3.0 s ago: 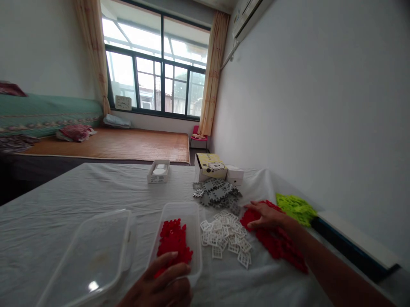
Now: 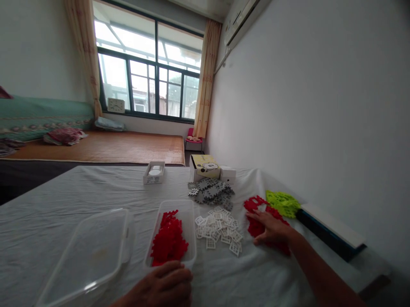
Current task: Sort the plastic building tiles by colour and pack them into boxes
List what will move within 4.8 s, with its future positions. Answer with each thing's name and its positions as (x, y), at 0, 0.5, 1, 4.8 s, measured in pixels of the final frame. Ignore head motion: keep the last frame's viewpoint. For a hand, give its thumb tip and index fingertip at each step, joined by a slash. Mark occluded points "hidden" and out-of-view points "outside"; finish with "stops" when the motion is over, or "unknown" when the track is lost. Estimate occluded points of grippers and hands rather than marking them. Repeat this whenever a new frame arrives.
bunch of red tiles: hidden (260, 213) (257, 211) (172, 236)

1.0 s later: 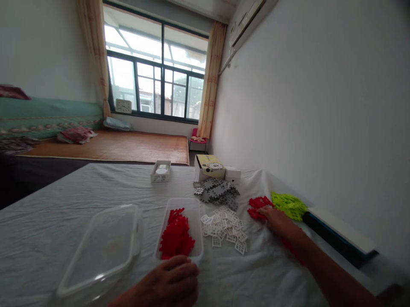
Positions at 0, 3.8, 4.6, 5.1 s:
clear plastic lid: (102, 247) (102, 247) (102, 247) (108, 241)
bunch of red tiles: (263, 211) (181, 232) stops
left hand: (198, 297)/(198, 299) (197, 305)/(187, 306) (177, 286)/(181, 285) (119, 269)/(130, 244)
right hand: (267, 219)/(256, 212) (271, 216)/(258, 203) (203, 226)/(199, 209) (274, 244)/(273, 230)

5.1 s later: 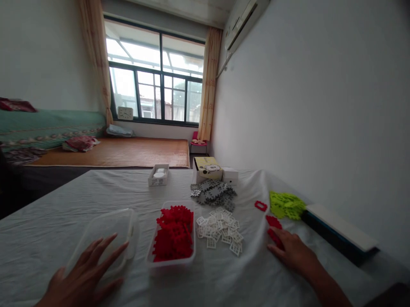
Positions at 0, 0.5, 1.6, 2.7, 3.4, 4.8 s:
clear plastic container: (173, 238) (173, 238) (173, 238) (173, 238) (174, 236) (265, 184)
clear plastic lid: (102, 246) (107, 247) hidden (145, 221) (171, 230) (266, 178)
bunch of red tiles: (174, 234) (174, 234) (174, 234) (174, 234) (175, 230) (265, 181)
left hand: (114, 274)/(125, 249) (111, 273)/(117, 243) unknown
right hand: (272, 245)/(271, 230) (271, 240)/(270, 230) (214, 198)/(211, 190) (189, 233)/(188, 215) (193, 229)/(194, 215) (277, 184)/(276, 183)

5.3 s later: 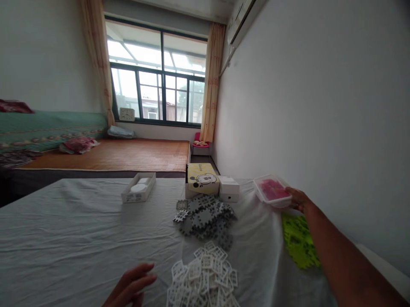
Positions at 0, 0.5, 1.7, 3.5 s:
white box lid: (229, 186) (229, 186) (220, 228) hidden
right hand: (283, 188)/(284, 191) (243, 190)/(246, 176) (234, 263)/(242, 220) unknown

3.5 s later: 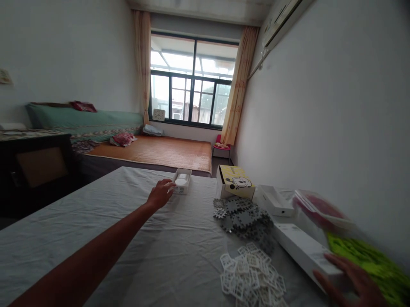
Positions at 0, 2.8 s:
bunch of lime green tiles: (368, 264) (368, 290)
white plastic box insert: (182, 179) (180, 214)
left hand: (173, 189)/(176, 185) (177, 225)/(175, 206)

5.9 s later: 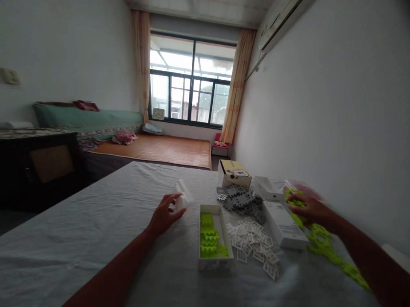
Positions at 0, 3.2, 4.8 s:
bunch of lime green tiles: (307, 222) (214, 231) (214, 231)
right hand: (290, 206)/(288, 203) (298, 225)/(300, 215) (322, 221)/(320, 218)

